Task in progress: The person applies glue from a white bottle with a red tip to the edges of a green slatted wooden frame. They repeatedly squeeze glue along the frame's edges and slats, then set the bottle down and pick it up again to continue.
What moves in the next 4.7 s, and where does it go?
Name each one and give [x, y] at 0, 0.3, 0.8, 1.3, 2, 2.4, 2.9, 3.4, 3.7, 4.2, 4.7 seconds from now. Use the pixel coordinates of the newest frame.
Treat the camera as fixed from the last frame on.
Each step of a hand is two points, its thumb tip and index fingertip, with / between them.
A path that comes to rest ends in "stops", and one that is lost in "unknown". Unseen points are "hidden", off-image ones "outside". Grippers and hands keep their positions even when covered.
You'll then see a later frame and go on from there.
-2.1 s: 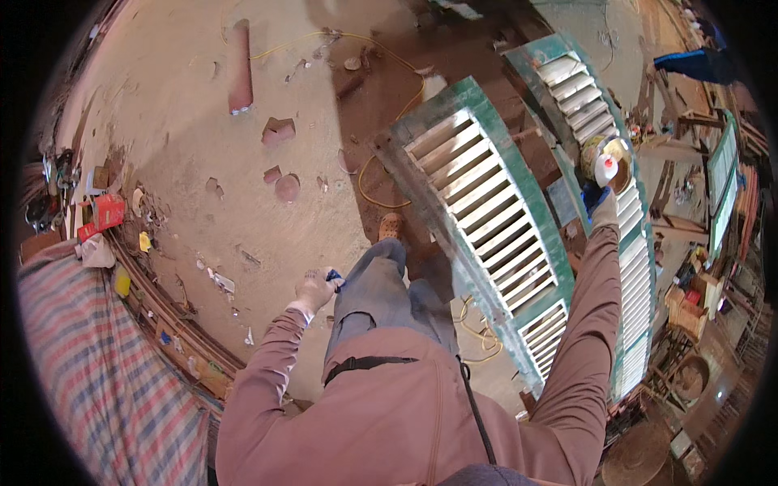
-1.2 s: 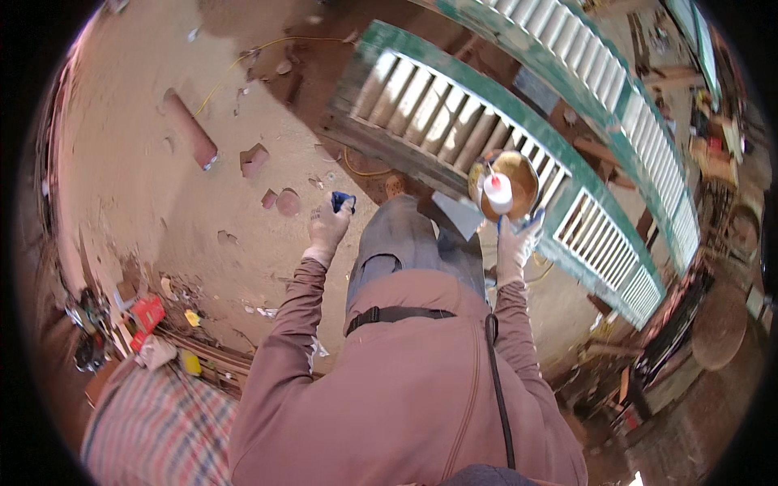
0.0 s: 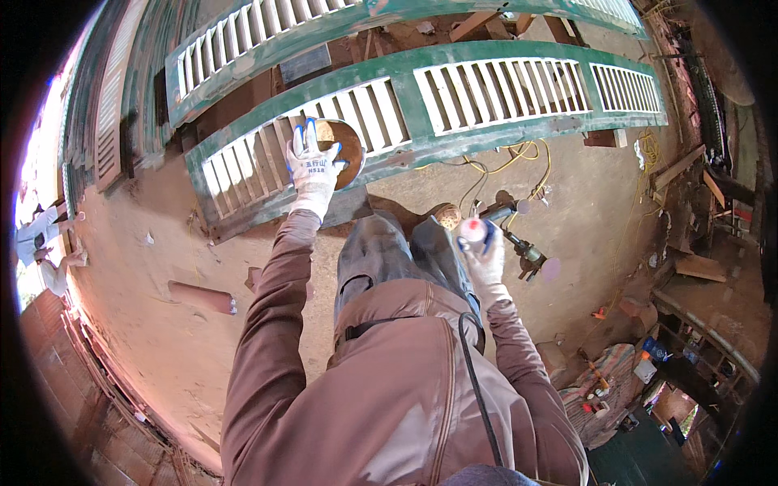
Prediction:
white glue bottle with red tip: [473, 232] [505, 241] [532, 249] [572, 267] [598, 229] [591, 227] [578, 243] [577, 242] [576, 242] [577, 239] [572, 233]
round can of tan filler powder: [331, 153] [328, 155] [315, 153] [350, 107] [454, 94] [447, 95] [477, 93] stops
left hand: [340, 166]/[336, 148] [331, 162]/[327, 151] [303, 163]/[284, 154] [333, 124]/[334, 121] [447, 110]/[439, 93] [443, 107]/[440, 104] [508, 140]/[505, 134] [499, 155]/[500, 135] [496, 163]/[502, 136] [498, 165]/[502, 131] [514, 163]/[517, 129]
right hand: [458, 240]/[482, 222] [493, 245]/[513, 233] [522, 253]/[539, 243] [564, 267]/[576, 263] [596, 229]/[603, 225] [587, 229]/[595, 223] [572, 248]/[582, 239] unknown

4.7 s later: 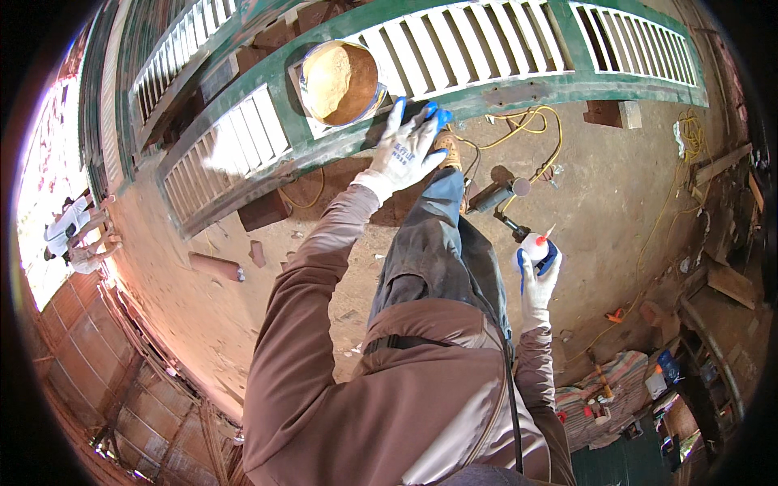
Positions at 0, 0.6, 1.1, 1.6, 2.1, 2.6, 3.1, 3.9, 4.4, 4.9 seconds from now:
white glue bottle with red tip: [535, 248] [529, 238] [531, 224] [536, 230] [534, 240] [526, 243] [522, 243] [524, 242] [525, 237] [493, 172]
left hand: [442, 154]/[437, 109] [450, 168]/[443, 123] [390, 119]/[373, 112] [360, 90]/[356, 44] [350, 94]/[336, 58] [406, 128]/[389, 85] [420, 138]/[410, 106] [438, 160]/[417, 115] [455, 173]/[453, 134] [415, 164]/[420, 132]
right hand: [522, 254]/[542, 242] [516, 243]/[538, 230] [517, 231]/[539, 215] [524, 234]/[545, 220] [522, 245]/[542, 233] [513, 249]/[534, 236] [510, 249]/[531, 236] [511, 248]/[532, 235] [512, 244]/[534, 230] [483, 185]/[505, 151]

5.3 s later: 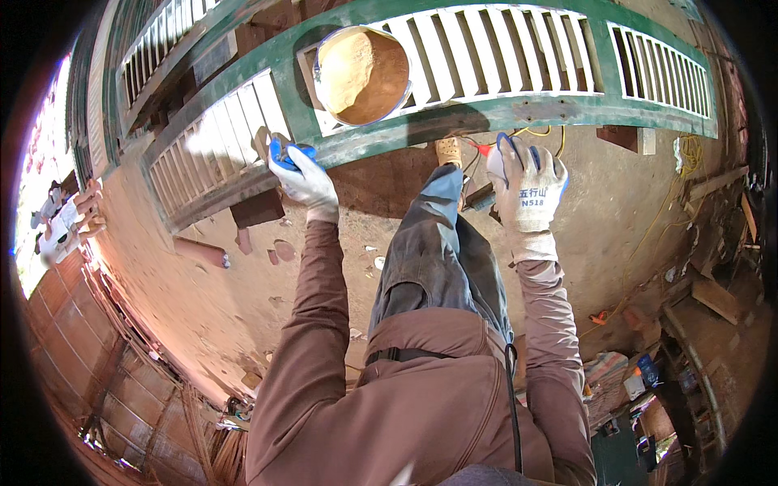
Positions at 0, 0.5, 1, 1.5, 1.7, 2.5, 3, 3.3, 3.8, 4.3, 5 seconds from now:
white glue bottle with red tip: [501, 163] [499, 158] [502, 162] [511, 165] [525, 165] [496, 168] [499, 168] [508, 178] [537, 194] [595, 217] [659, 225]
round can of tan filler powder: [362, 75] [362, 75] [362, 75] [362, 75] [362, 75] [362, 75] [362, 75] [362, 75] [362, 75] [361, 72] [508, 107]
left hand: [290, 143]/[276, 141] [289, 130]/[290, 143] [286, 133]/[283, 138] [284, 135]/[277, 138] [284, 135]/[278, 139] [286, 135]/[279, 139] [286, 134]/[280, 137] [286, 131]/[275, 144] [273, 135]/[279, 136] [312, 94]/[295, 90] [435, 126]/[412, 105]
right hand: [496, 171]/[502, 137] [495, 173]/[499, 134] [491, 177]/[506, 139] [502, 178]/[518, 142] [515, 178]/[532, 145] [484, 181]/[502, 143] [484, 179]/[512, 147] [492, 184]/[524, 161] [520, 202]/[552, 182] [583, 220]/[610, 208] [657, 226]/[665, 217]

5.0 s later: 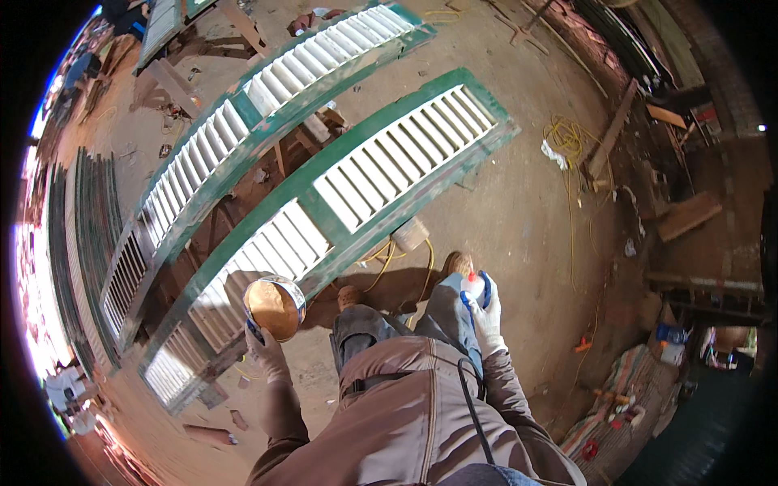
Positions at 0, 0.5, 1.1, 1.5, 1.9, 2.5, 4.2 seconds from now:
white glue bottle with red tip: [473, 288] [562, 226] [512, 146] [448, 133] [453, 134] [453, 121] [482, 115]
round can of tan filler powder: [275, 306] [342, 284] [318, 269] [325, 248] [326, 258] stops
left hand: [262, 328]/[247, 320] [339, 312]/[332, 306] [334, 286]/[327, 297] [346, 263]/[332, 290] [404, 114]/[391, 102] [398, 128]/[396, 112] [418, 107]/[417, 102]
right hand: [464, 294]/[481, 273] [555, 237]/[565, 218] [506, 161]/[505, 135] [449, 146]/[433, 118] [459, 147]/[439, 120] [455, 134]/[441, 109] [480, 129]/[473, 103]

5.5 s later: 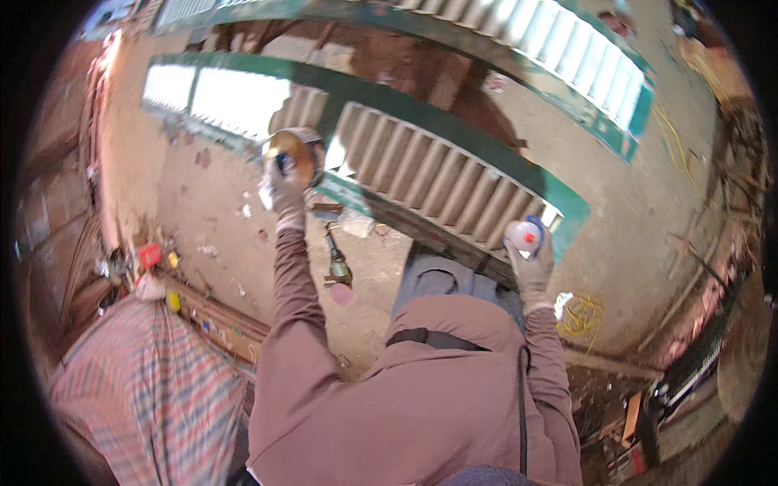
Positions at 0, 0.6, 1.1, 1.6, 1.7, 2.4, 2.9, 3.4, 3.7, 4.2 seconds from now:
white glue bottle with red tip: [524, 236] [521, 235] [529, 238] [532, 244] [531, 244] [524, 228] [525, 189] [525, 185] [529, 190] [517, 182]
left hand: [293, 156]/[279, 150] [306, 158]/[302, 153] [364, 138]/[357, 132] [495, 151]/[493, 131] [497, 150]/[493, 124] [492, 142]/[493, 132] [493, 139]/[488, 128] stops
right hand: [507, 243]/[536, 220] [506, 243]/[533, 218] [510, 243]/[541, 222] [513, 249]/[544, 229] [514, 249]/[543, 230] [507, 236]/[538, 211] [514, 200]/[540, 176] [516, 196]/[540, 171] [516, 200]/[544, 178] [506, 191]/[534, 170]

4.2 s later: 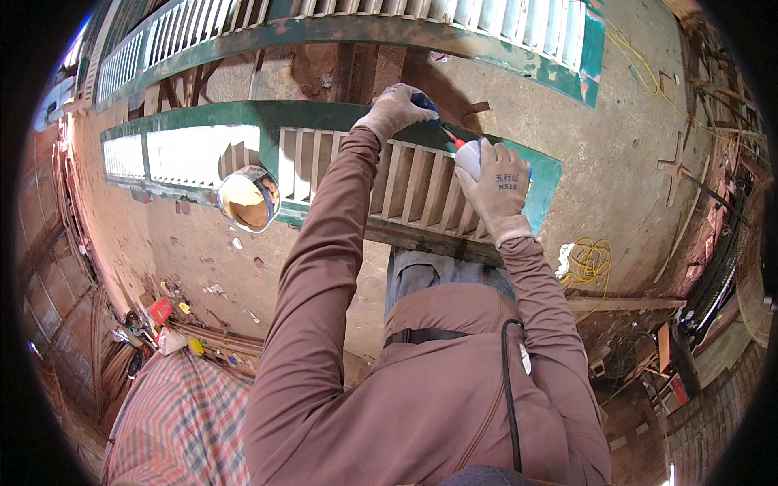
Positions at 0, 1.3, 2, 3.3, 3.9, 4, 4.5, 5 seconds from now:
white glue bottle with red tip: [470, 159] [476, 120] [465, 126] [470, 121] [466, 121] [464, 122] [443, 127] [510, 140]
left hand: [435, 117]/[427, 109] [437, 116]/[425, 104] [398, 106]/[377, 84] [399, 147]/[386, 141] [268, 199]/[255, 184] [266, 194]/[253, 181] [258, 191]/[232, 189] [376, 153]/[355, 136]
right hand: [461, 172]/[485, 141] [459, 134]/[479, 98] [465, 139]/[456, 105] [471, 135]/[458, 101] [466, 135]/[457, 103] [465, 135]/[456, 103] [441, 132]/[438, 106] [490, 148]/[518, 124]

